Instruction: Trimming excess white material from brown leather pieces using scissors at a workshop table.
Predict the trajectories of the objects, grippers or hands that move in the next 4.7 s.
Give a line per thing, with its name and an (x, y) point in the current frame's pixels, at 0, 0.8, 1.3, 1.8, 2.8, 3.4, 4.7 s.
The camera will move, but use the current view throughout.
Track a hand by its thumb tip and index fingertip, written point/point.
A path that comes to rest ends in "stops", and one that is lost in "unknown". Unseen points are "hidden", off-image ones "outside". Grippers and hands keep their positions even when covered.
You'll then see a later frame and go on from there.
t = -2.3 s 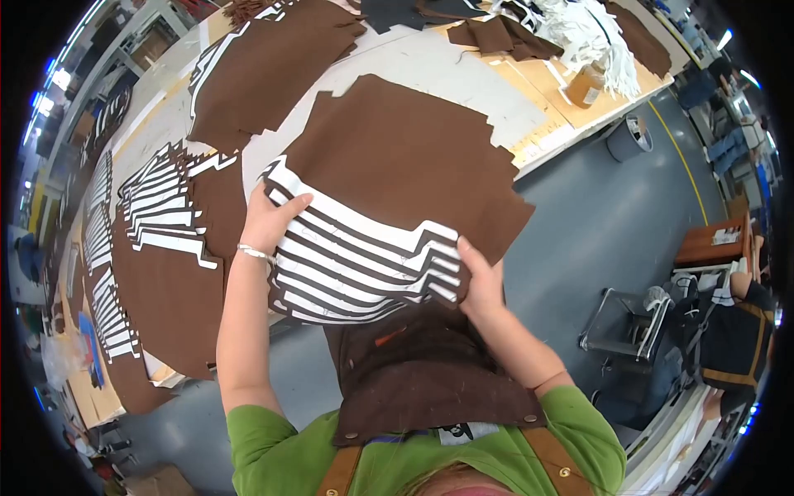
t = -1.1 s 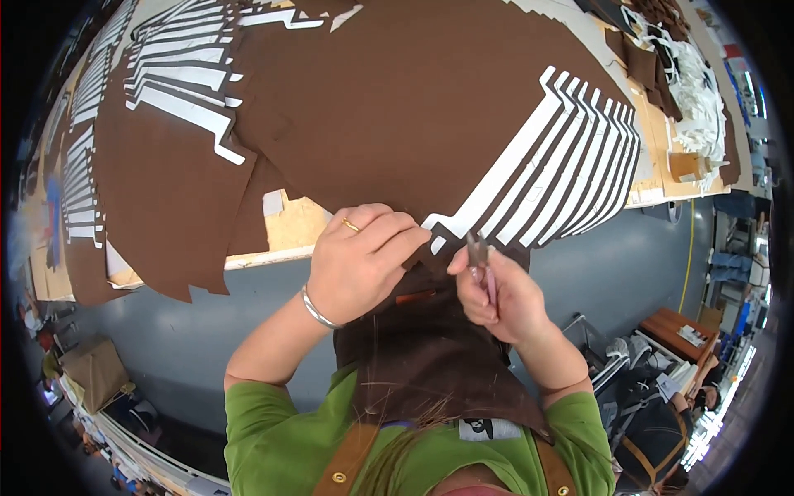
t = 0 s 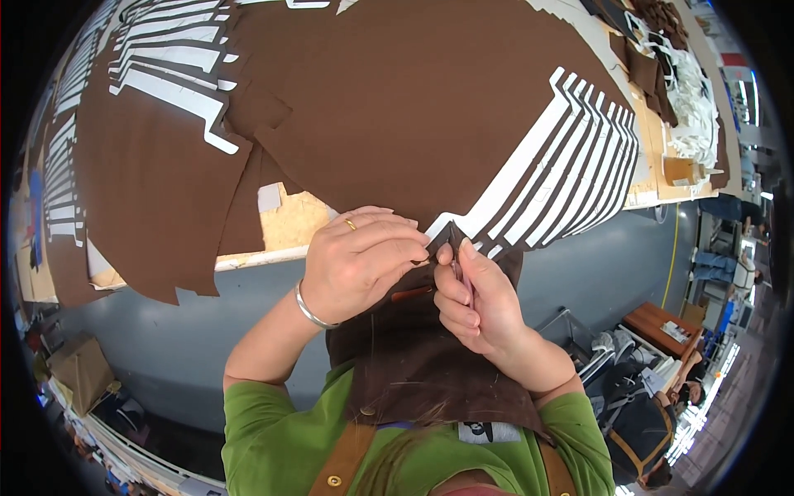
stack of brown leather pieces with white trim: (453, 124) (455, 124) (479, 129) (466, 127) (460, 128) (488, 137) (465, 141)
small pink-handled scissors: (460, 267) (463, 263) (506, 257) (477, 274) (477, 265) (520, 260) (496, 269)
left hand: (416, 260)/(417, 251) (418, 251)/(414, 243) (386, 170)/(394, 162) (424, 261)/(423, 258) (429, 264)/(428, 261) (380, 142)/(372, 136) (430, 263)/(437, 262)
right hand: (472, 241)/(448, 262) (471, 247)/(449, 265) (519, 240)/(485, 240) (485, 254)/(459, 271) (484, 246)/(467, 264) (537, 245)/(511, 243) (503, 253)/(486, 275)

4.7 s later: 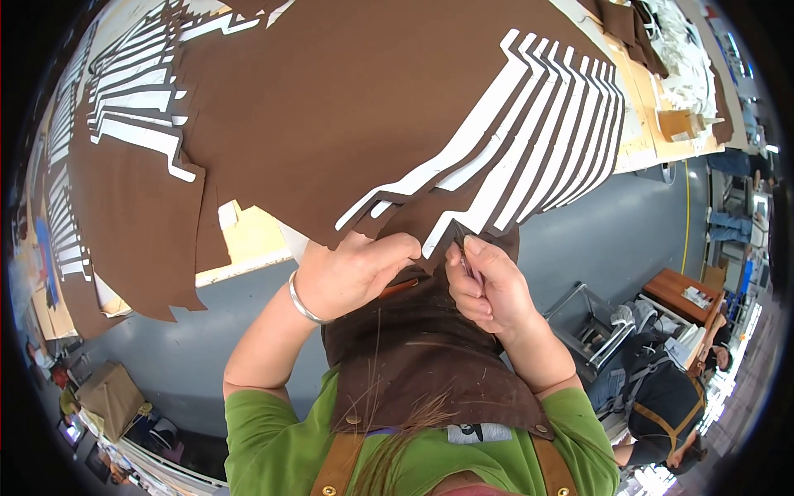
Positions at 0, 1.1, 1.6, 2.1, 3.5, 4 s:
stack of brown leather pieces with white trim: (416, 124) (434, 121) (419, 130) (418, 131) (443, 121) (431, 128)
small pink-handled scissors: (466, 255) (487, 257) (486, 258) (486, 256) (504, 255) (501, 250)
left hand: (398, 256)/(404, 255) (427, 246)/(431, 236) (424, 247)/(431, 243) (421, 248)/(430, 245) (448, 237)/(452, 237) (434, 245)/(452, 233)
right hand: (473, 238)/(456, 263) (496, 244)/(473, 264) (491, 238)/(472, 264) (490, 240)/(473, 265) (510, 238)/(490, 257) (510, 236)/(491, 259)

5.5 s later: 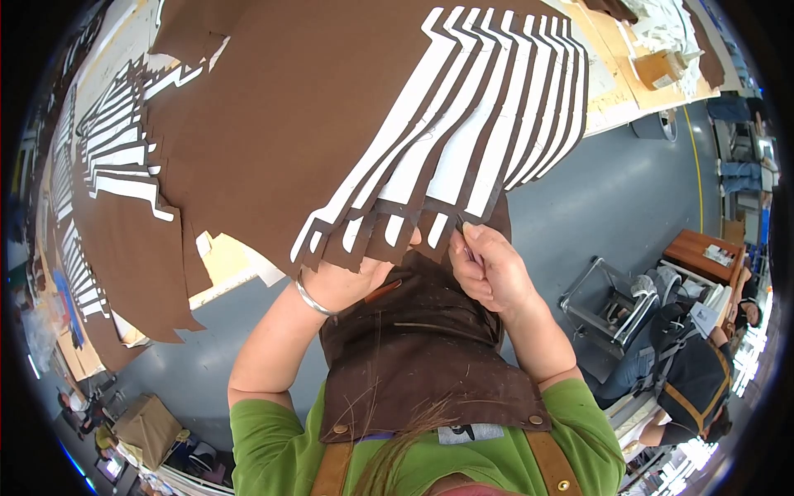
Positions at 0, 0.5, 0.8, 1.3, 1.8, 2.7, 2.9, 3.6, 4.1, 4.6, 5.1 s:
stack of brown leather pieces with white trim: (372, 130) (394, 115) (388, 107) (397, 113) (397, 115) (392, 114) (395, 112) (398, 100) (402, 100) (396, 102) hidden
small pink-handled scissors: (466, 241) (503, 225) (484, 231) (482, 235) (484, 232) (483, 230) (522, 218) (496, 224) stops
left hand: (395, 242)/(407, 230) (314, 139)/(298, 130) (433, 216)/(437, 211) (421, 238)/(424, 233) (423, 239)/(424, 234) (425, 236)/(423, 232) (416, 209)/(413, 203) (462, 215)/(470, 208) (444, 223)/(441, 226) (444, 224)/(444, 227) unknown
right hand: (470, 224)/(460, 252) (512, 213)/(489, 228) (492, 222)/(471, 241) (487, 219)/(470, 245) (489, 219)/(475, 244) (493, 221)/(481, 248) (527, 215)/(505, 223) (505, 209)/(488, 225) (508, 214)/(489, 240) (507, 210)/(496, 235) (506, 210)/(498, 235)

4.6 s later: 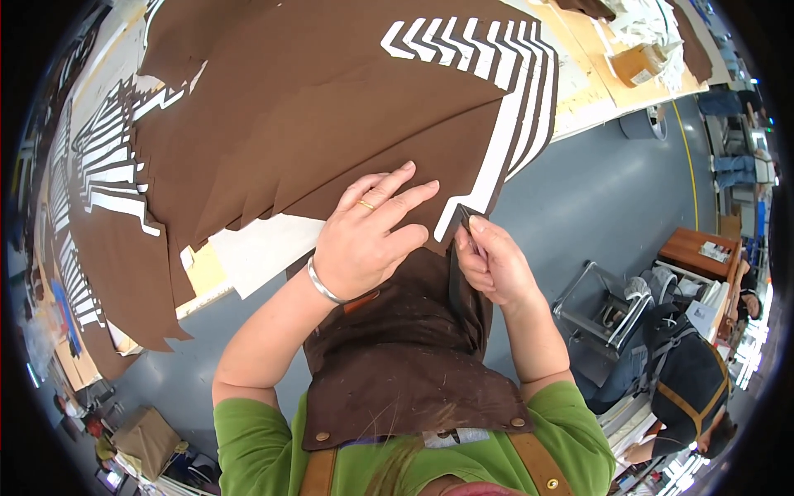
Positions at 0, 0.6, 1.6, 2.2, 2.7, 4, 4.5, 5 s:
small pink-handled scissors: (471, 233) (470, 232) (497, 216) (485, 227) (486, 227) (503, 238) (510, 236) (504, 227)
right hand: (476, 218)/(465, 244) (474, 218)/(467, 244) (500, 206)/(493, 216) (490, 214)/(475, 239) (490, 212)/(480, 238) (514, 218)/(492, 243) (516, 221)/(501, 247) (510, 207)/(498, 234)

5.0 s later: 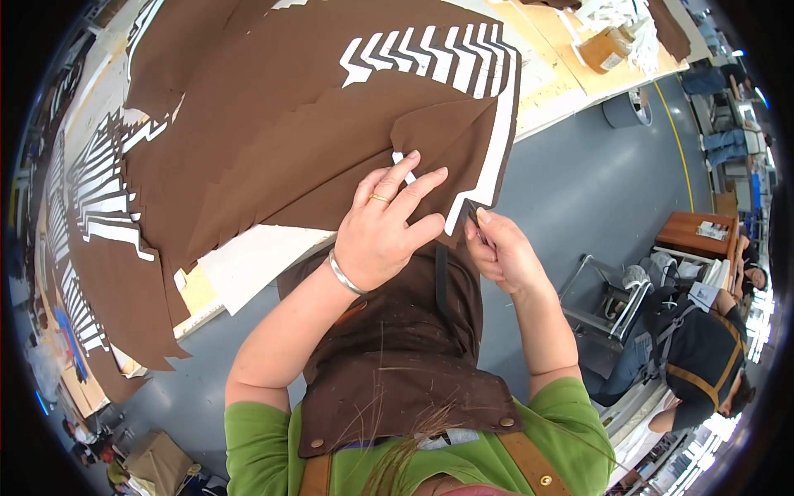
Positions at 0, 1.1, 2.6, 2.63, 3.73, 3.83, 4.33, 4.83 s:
stack of brown leather pieces with white trim: (333, 124) (334, 125) (344, 134) (350, 136) (387, 168) (393, 174) (130, 193) (142, 241)
small pink-handled scissors: (479, 228) (478, 227) hidden hidden hidden hidden (159, 54) (272, 100)
left hand: (426, 220)/(422, 225) (423, 221)/(424, 224) (301, 80)/(286, 45) (300, 64)/(282, 33) (377, 88)/(375, 57) (365, 88)/(366, 55) (32, 235)/(33, 223) (158, 290)/(135, 281)
right hand: (483, 208)/(474, 236) (480, 208)/(476, 235) (420, 214)/(432, 195) (420, 215)/(436, 194) (445, 241)/(442, 207) (456, 235)/(449, 195) (157, 67)/(150, 72) (256, 112)/(259, 120)

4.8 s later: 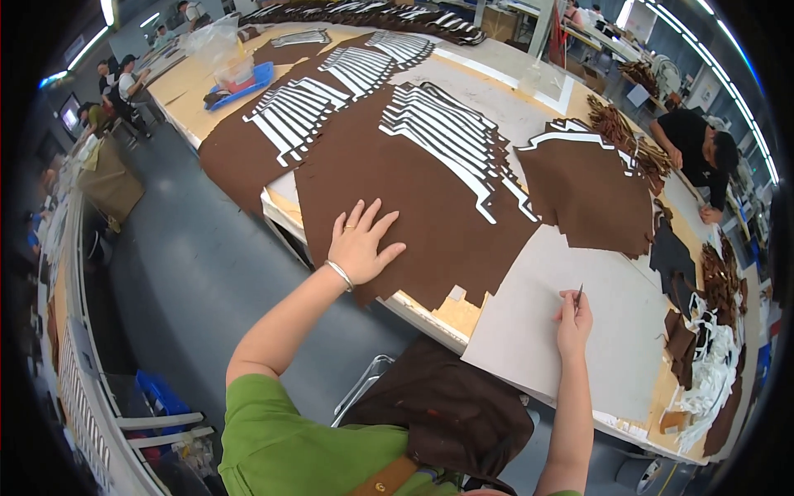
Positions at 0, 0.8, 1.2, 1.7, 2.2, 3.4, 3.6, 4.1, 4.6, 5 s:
small pink-handled scissors: (578, 301) (601, 309) (605, 326) (598, 315) (603, 315) (606, 321) stops
left hand: (401, 248)/(393, 214) (389, 251)/(387, 233) (449, 244)/(458, 211) (446, 236)/(451, 229) (296, 179)/(281, 152) (290, 135)/(290, 131) (299, 134)/(295, 136) (273, 126)/(271, 125) (298, 140)/(295, 138) (286, 135)/(290, 127)
right hand: (568, 295)/(561, 297) (592, 301)/(585, 308) (602, 317)/(592, 324) (594, 306)/(581, 321) (601, 305)/(585, 319) (603, 313)/(590, 328) stops

